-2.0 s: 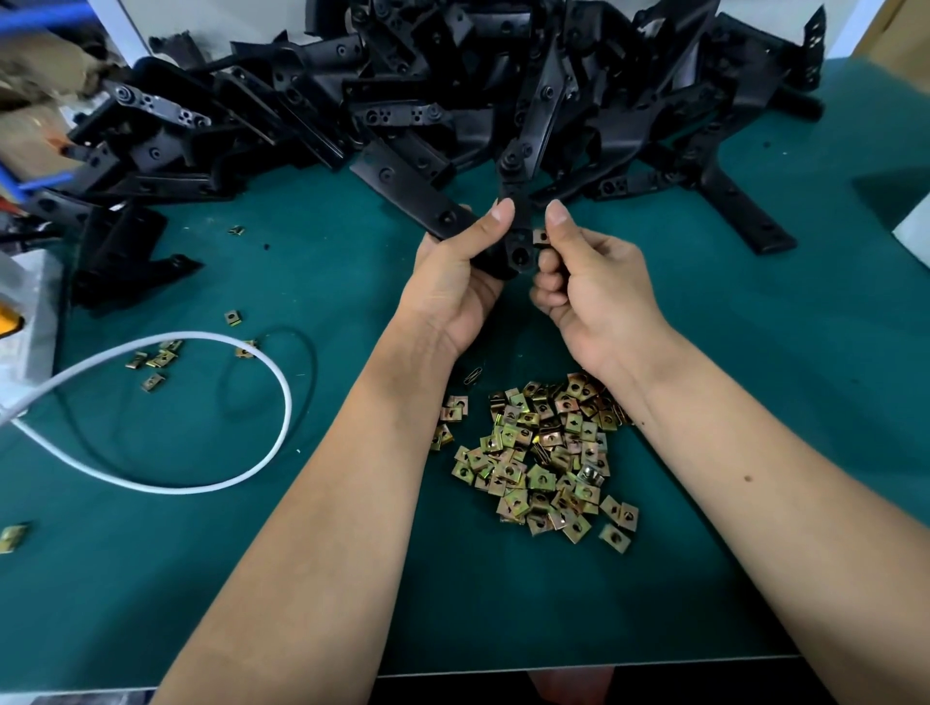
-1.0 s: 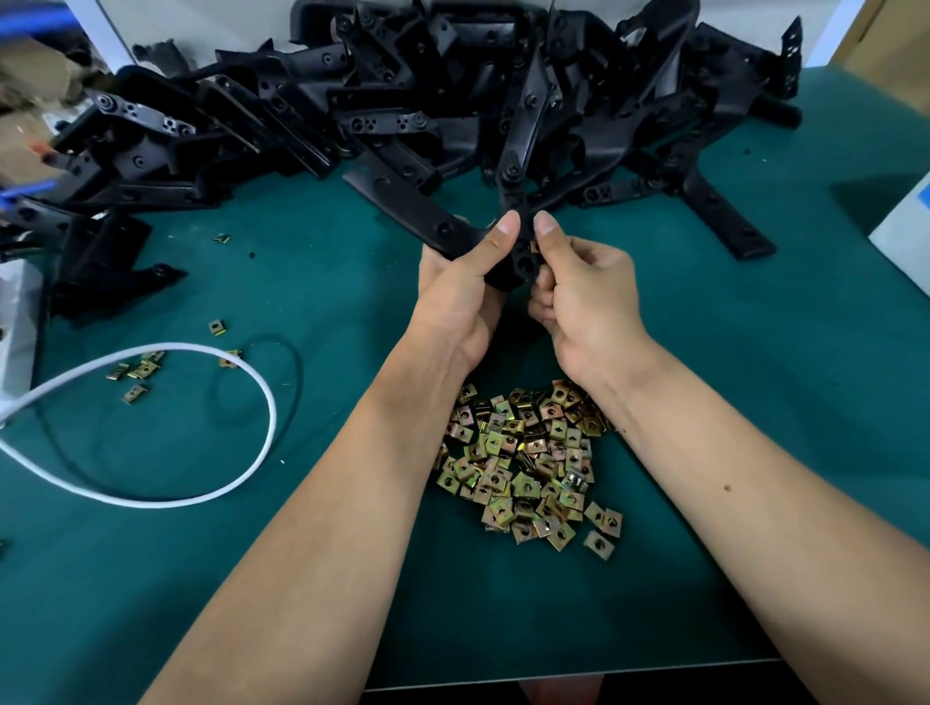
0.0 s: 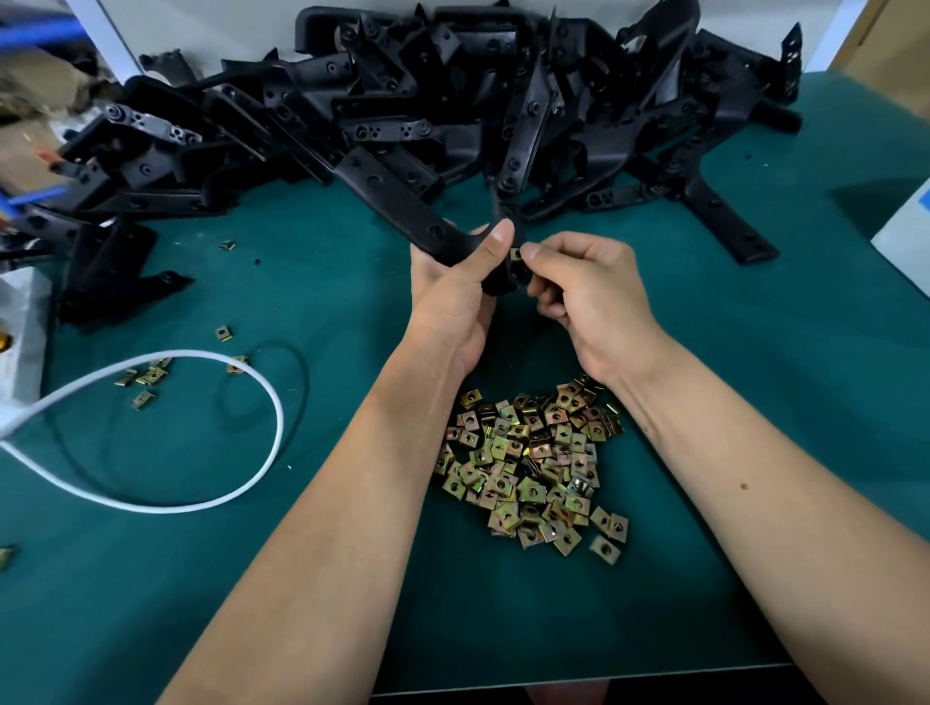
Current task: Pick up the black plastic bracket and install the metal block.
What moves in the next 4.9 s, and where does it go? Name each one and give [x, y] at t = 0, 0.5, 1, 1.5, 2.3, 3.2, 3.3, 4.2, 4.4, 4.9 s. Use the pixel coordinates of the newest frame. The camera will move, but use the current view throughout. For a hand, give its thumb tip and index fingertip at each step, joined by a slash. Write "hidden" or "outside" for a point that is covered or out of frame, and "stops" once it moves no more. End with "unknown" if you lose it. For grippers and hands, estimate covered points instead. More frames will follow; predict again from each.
black angled plastic bracket: [443, 237] [431, 233] [431, 225] [429, 233] [388, 232] [438, 239] [440, 238] [435, 235] [423, 235] [419, 232]
brass-colored metal clip nut: [517, 254] [498, 242] [501, 249] [504, 255] [460, 245] hidden hidden [509, 258] [495, 257] [490, 260]
left hand: [512, 238]/[470, 229] [491, 221]/[486, 224] [489, 229]/[468, 222] [500, 239]/[465, 228] [449, 226]/[439, 226] [498, 249]/[462, 250] [497, 249]/[464, 250] [502, 237]/[470, 236] [486, 239]/[456, 234] [482, 239]/[449, 239]
right hand: [524, 253]/[527, 274] [529, 228]/[511, 251] [512, 241]/[504, 255] [508, 253]/[513, 282] [468, 402]/[469, 393] [491, 275]/[510, 291] [494, 271]/[513, 291] [524, 228]/[522, 257] [549, 296]/[511, 268] [523, 252]/[506, 264]

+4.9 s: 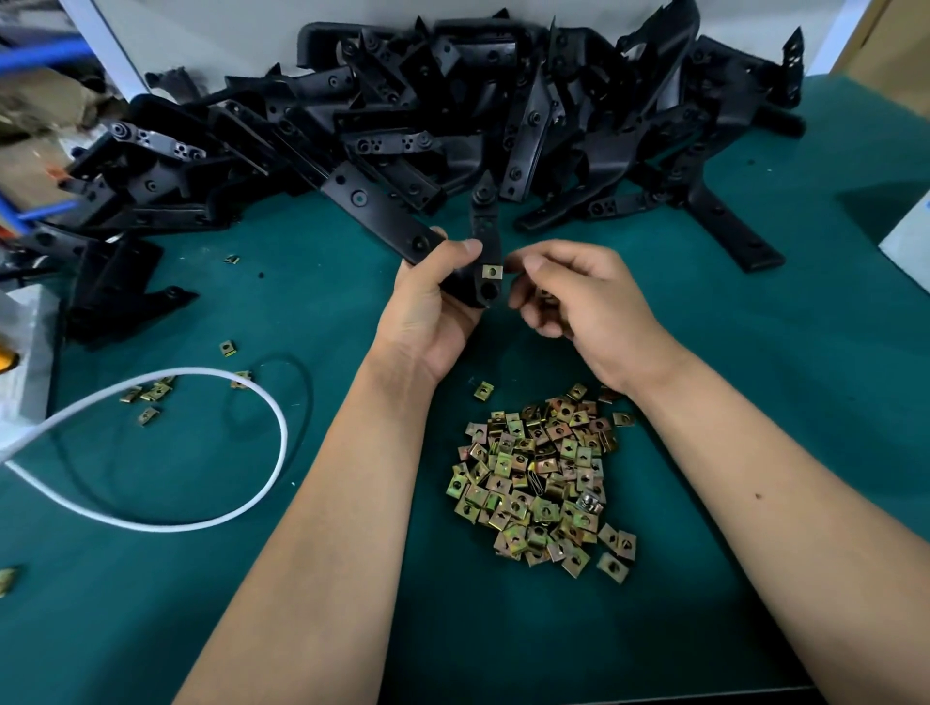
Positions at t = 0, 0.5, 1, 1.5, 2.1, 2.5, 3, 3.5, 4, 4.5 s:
black angled plastic bracket: [421, 246] [441, 252] [435, 247] [386, 252] [382, 249] [395, 247] [433, 247] [429, 248] [441, 248] [446, 247]
brass-colored metal clip nut: [493, 272] [503, 277] [504, 272] [459, 263] [455, 261] [461, 282] [487, 300] [487, 299] [495, 303] [504, 305]
brass-colored metal clip nut: hidden hidden hidden [534, 294] [504, 305] [512, 311] [519, 247] [514, 254] stops
left hand: [485, 251]/[452, 252] [502, 260]/[471, 263] [504, 257]/[456, 242] [452, 247]/[414, 244] [446, 245]/[416, 239] [455, 232]/[432, 235] [489, 249]/[471, 243] [487, 248]/[467, 243] [494, 256]/[477, 248] [506, 258]/[482, 253]
right hand: [526, 263]/[509, 276] [509, 277]/[513, 290] [512, 270]/[512, 298] [525, 304]/[495, 276] [529, 296]/[520, 276] [511, 312]/[512, 305] [526, 257]/[528, 245] [521, 265]/[528, 254] [518, 268]/[531, 256] [526, 266]/[542, 244]

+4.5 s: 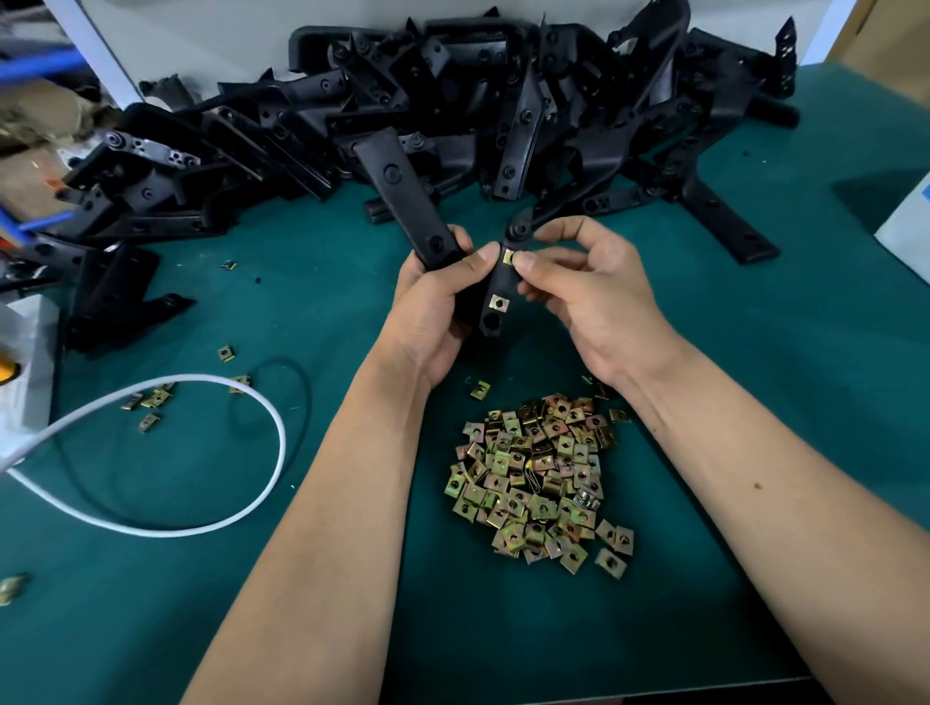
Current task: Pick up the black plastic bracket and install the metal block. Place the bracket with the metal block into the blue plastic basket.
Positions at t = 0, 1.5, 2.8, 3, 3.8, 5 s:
black angled plastic bracket: [439, 247] outside hidden hidden hidden hidden
black angled plastic bracket: [580, 176] [580, 176] [580, 176] [580, 176] [574, 181] [452, 289]
brass-colored metal clip nut: [480, 390] [480, 390] [480, 390] [480, 390] hidden [538, 254]
left hand: [499, 257]/[475, 252] outside outside outside [489, 221]/[484, 217] [477, 252]/[420, 223]
right hand: [519, 264]/[534, 242] outside outside outside [522, 267]/[495, 227] [551, 264]/[538, 262]

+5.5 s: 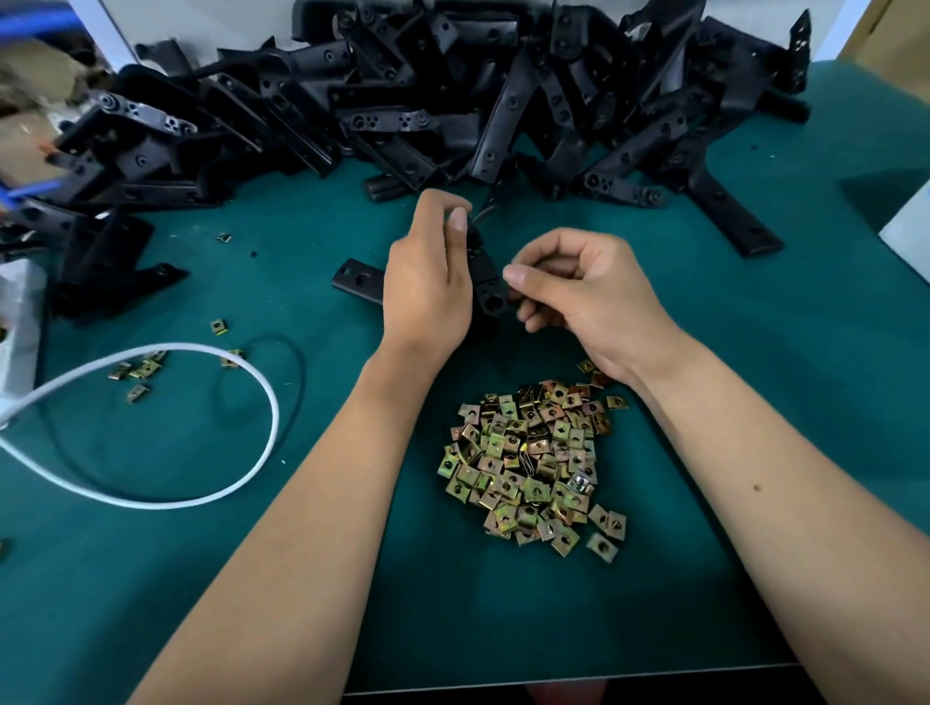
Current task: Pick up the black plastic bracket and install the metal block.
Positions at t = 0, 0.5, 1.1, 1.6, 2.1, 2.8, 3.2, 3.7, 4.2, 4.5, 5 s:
black angled plastic bracket: [478, 282] [475, 278] [476, 279] [487, 278] [497, 281] [493, 278] [493, 279] [501, 286] stops
brass-colored metal clip nut: [522, 263] [501, 289] [499, 287] [504, 293] [505, 298] [503, 296] [503, 298] [510, 306] stops
brass-colored metal clip nut: hidden hidden hidden hidden hidden hidden [520, 242] [513, 263] [515, 264] [513, 265] [508, 265]
left hand: [450, 208]/[458, 219] [443, 210]/[452, 217] [447, 212]/[456, 218] [464, 208]/[468, 211] [480, 210]/[480, 217] [465, 214]/[478, 220] [466, 214]/[479, 220] [479, 213]/[491, 216] [481, 212]/[493, 215] [475, 218]/[489, 212] [479, 220]/[489, 212]
right hand: [510, 277]/[512, 272] [508, 297]/[499, 282] [510, 294]/[507, 283] [509, 292]/[516, 255] [534, 287]/[538, 262] [541, 266]/[538, 263] [534, 247]/[518, 251] [520, 254]/[510, 282] [518, 256]/[511, 281] [516, 251]/[510, 287] [519, 245]/[512, 289]

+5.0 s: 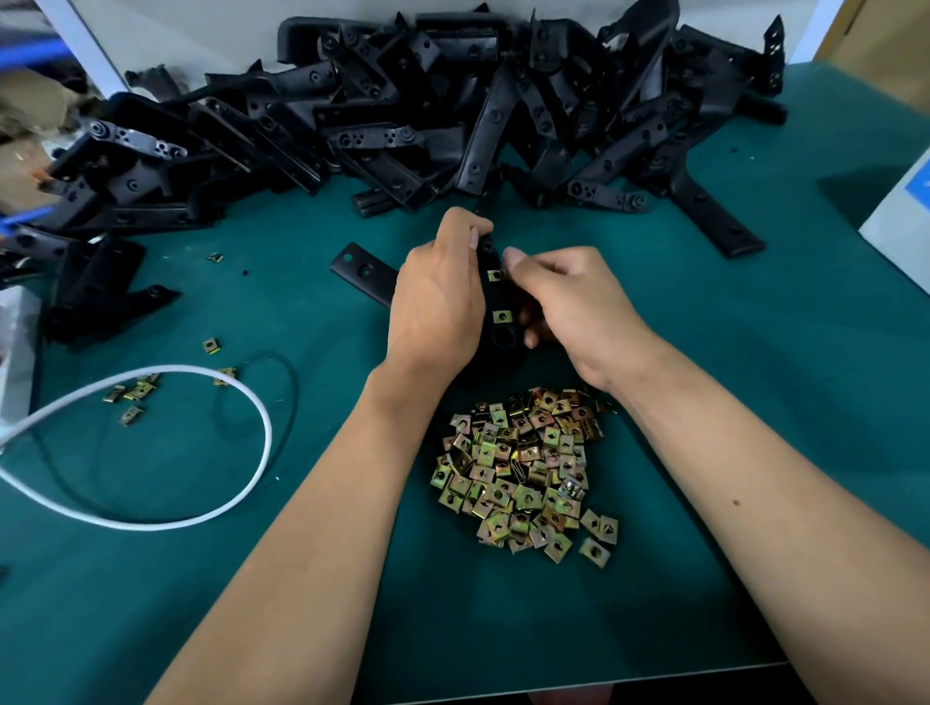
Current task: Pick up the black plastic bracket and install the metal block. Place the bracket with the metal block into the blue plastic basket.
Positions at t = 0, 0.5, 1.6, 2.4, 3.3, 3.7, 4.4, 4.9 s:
black angled plastic bracket: [493, 295] [491, 294] outside outside hidden hidden hidden hidden
black angled plastic bracket: [618, 160] [618, 160] [618, 160] [618, 160] [618, 160] [618, 160] [477, 275] [415, 264]
brass-colored metal clip nut: [501, 317] [500, 316] outside hidden hidden hidden hidden hidden
brass-colored metal clip nut: [494, 275] [488, 274] outside hidden hidden hidden hidden hidden
left hand: [463, 232]/[474, 223] [456, 237]/[467, 219] outside outside [729, 249]/[760, 226] [539, 250]/[541, 229] [492, 241]/[496, 245] [423, 234]/[405, 219]
right hand: [504, 255]/[499, 298] [509, 255]/[502, 284] outside outside [767, 286]/[780, 251] [576, 246]/[597, 186] [536, 270]/[543, 239] [483, 421]/[473, 402]

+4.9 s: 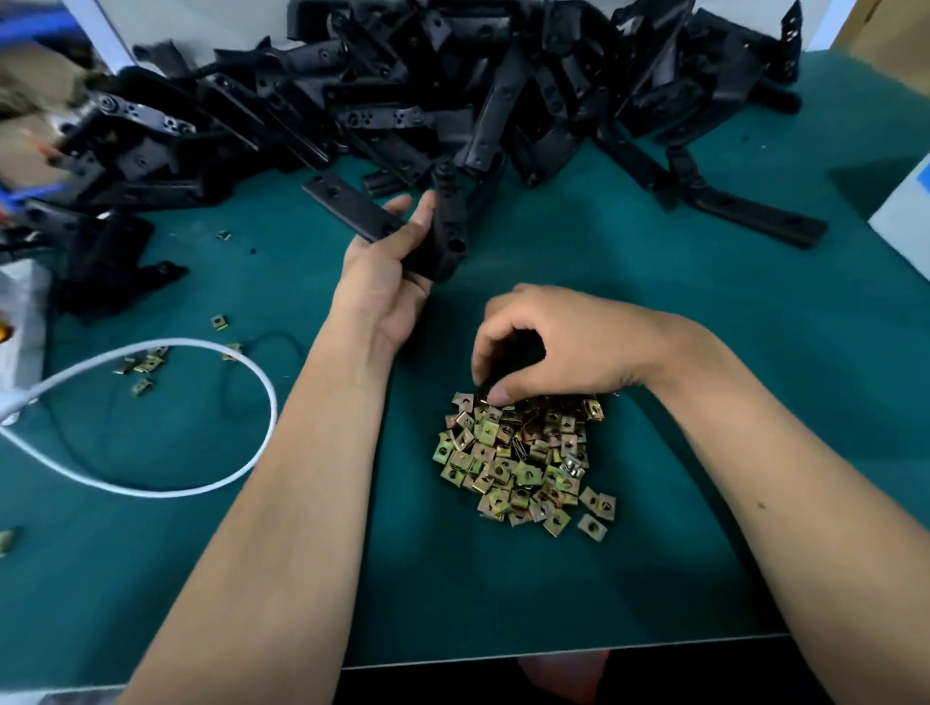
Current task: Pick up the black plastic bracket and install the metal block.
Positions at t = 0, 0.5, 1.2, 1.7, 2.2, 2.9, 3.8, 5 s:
black angled plastic bracket: [421, 247] [410, 249] [445, 240] [461, 240] [461, 240] [465, 243] [468, 244] [436, 244]
brass-colored metal clip nut: [484, 398] [496, 259] [478, 272] [481, 278] [478, 276] [481, 275] [478, 276] [446, 273]
left hand: [431, 215]/[413, 201] [417, 236]/[412, 233] [439, 233]/[420, 246] [445, 235]/[421, 244] [445, 235]/[419, 245] [444, 239]/[422, 246] [446, 240]/[425, 246] [412, 234]/[386, 237]
right hand: [486, 400]/[477, 382] [503, 268]/[500, 263] [488, 270]/[481, 281] [488, 271]/[482, 286] [484, 267]/[480, 285] [488, 273]/[483, 284] [487, 278]/[480, 286] [469, 381]/[454, 363]

